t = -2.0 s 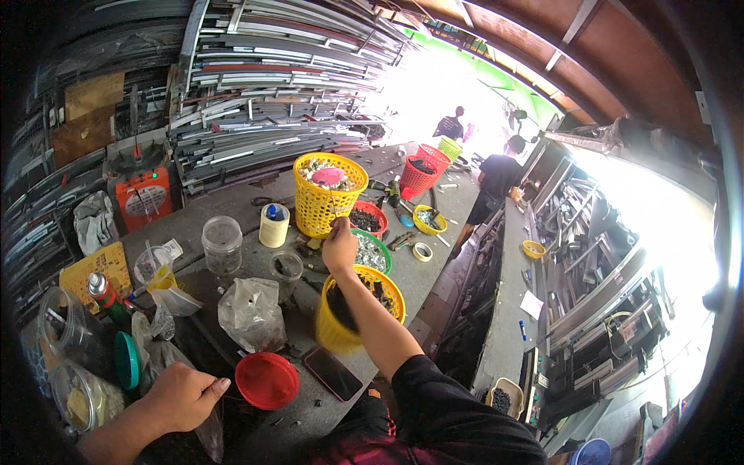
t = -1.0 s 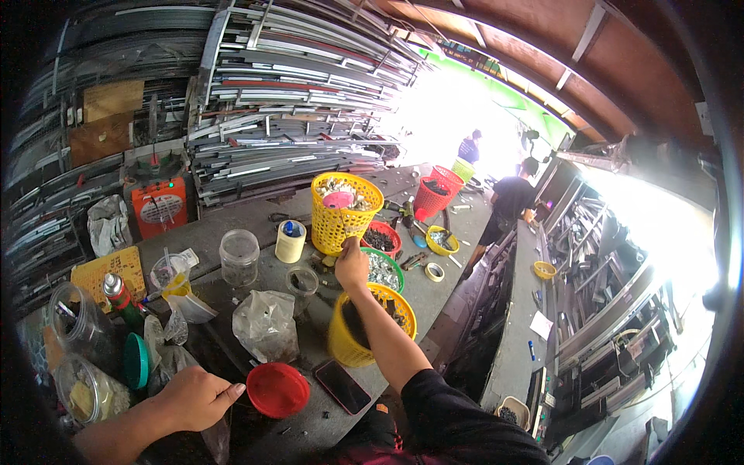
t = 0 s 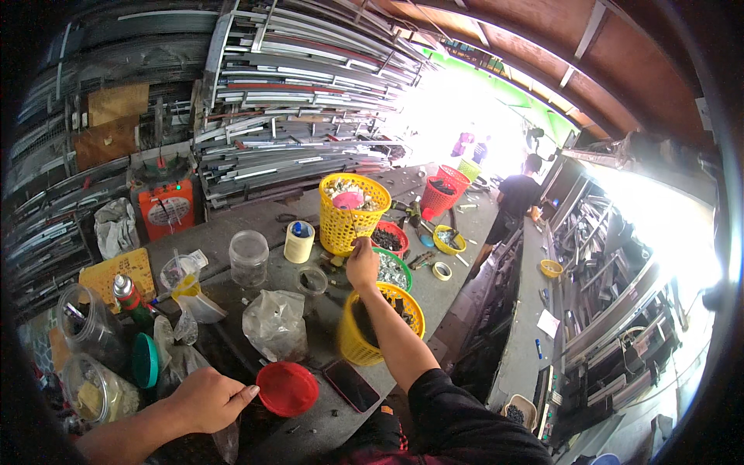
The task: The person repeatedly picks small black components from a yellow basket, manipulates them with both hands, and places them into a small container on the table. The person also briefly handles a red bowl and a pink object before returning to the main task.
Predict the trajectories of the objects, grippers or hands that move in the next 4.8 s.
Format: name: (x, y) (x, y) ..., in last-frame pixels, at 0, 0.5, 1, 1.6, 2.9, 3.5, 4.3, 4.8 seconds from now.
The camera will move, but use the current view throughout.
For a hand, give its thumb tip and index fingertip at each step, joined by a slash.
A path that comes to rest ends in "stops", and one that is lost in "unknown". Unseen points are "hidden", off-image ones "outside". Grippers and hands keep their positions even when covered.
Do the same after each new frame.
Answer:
pink scoop: (348, 201) (344, 199) (315, 277) (312, 281) (319, 288) stops
left hand: (256, 393)/(235, 405) (258, 392)/(241, 405) (253, 385)/(232, 398) (236, 370)/(215, 382) (297, 423)/(267, 424) (273, 401)/(246, 401) (260, 393)/(234, 394) (258, 391)/(233, 392)
right hand: (356, 247)/(358, 242) (357, 249)/(355, 242) (339, 269)/(340, 268) (331, 261)/(334, 259) (328, 255)/(331, 250) (328, 254)/(336, 250) (324, 264)/(329, 255) (322, 272)/(326, 262)

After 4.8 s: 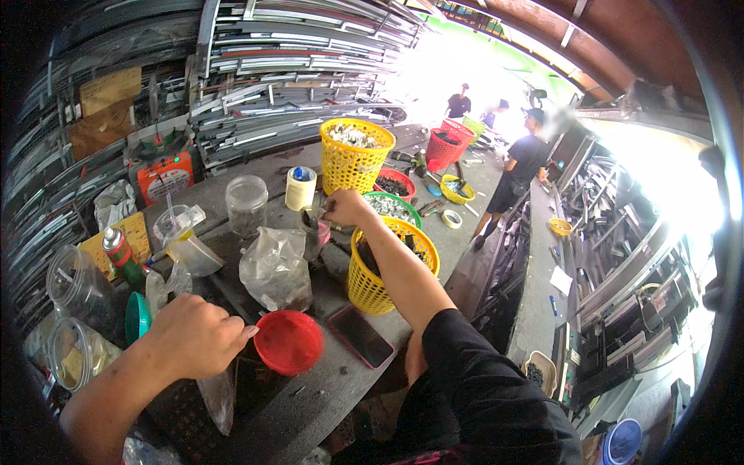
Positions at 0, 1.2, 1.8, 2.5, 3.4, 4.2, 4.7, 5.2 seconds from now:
left hand: (251, 336)/(223, 340) (243, 347)/(220, 369) (241, 338)/(212, 358) (246, 344)/(221, 367) (233, 343)/(229, 369) (225, 337)/(213, 345) (217, 316)/(207, 332) (217, 319)/(211, 335)

